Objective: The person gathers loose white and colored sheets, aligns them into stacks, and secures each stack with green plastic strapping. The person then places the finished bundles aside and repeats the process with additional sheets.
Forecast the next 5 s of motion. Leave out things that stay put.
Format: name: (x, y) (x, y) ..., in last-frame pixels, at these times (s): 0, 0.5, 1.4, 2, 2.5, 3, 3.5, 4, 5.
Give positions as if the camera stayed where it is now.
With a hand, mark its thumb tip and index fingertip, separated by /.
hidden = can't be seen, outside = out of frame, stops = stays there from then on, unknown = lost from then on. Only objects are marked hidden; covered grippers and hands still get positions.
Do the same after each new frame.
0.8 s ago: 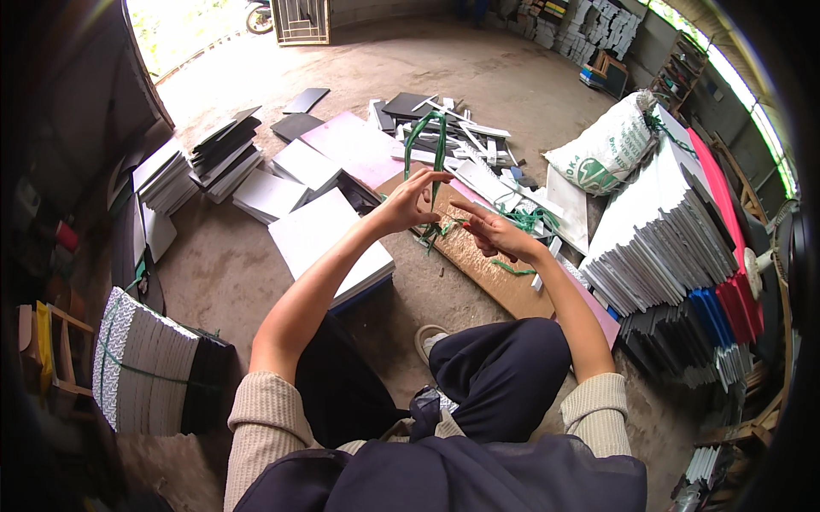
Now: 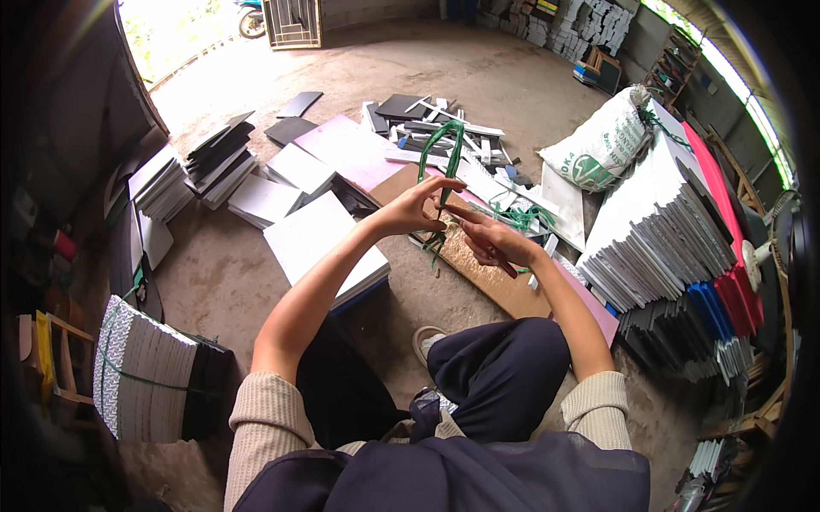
green plastic strap: (448, 173) (437, 188) (461, 218) (459, 225) (438, 243) (428, 252) (398, 249) (389, 226) (434, 224)
red utility knife: (491, 248) (483, 242) (489, 221) (496, 239) (557, 237) (522, 262) (522, 284) stops
green plastic strap: (523, 270) (523, 270) (523, 270) (523, 270) (523, 270) (513, 249) (536, 179) (549, 38) (442, 168)
left hand: (447, 229)/(465, 184) (439, 226)/(448, 187) (464, 221)/(452, 225) (467, 226)/(457, 237) (443, 241)/(437, 255) (430, 244)/(432, 252) (416, 209)/(419, 217) (396, 183)/(396, 180) (444, 205)/(435, 204)
right hand: (468, 226)/(451, 212) (464, 226)/(452, 211) (483, 224)/(491, 211) (471, 222)/(481, 228) (559, 215)/(559, 223) (514, 278)/(526, 265) (539, 166)/(540, 168) unknown

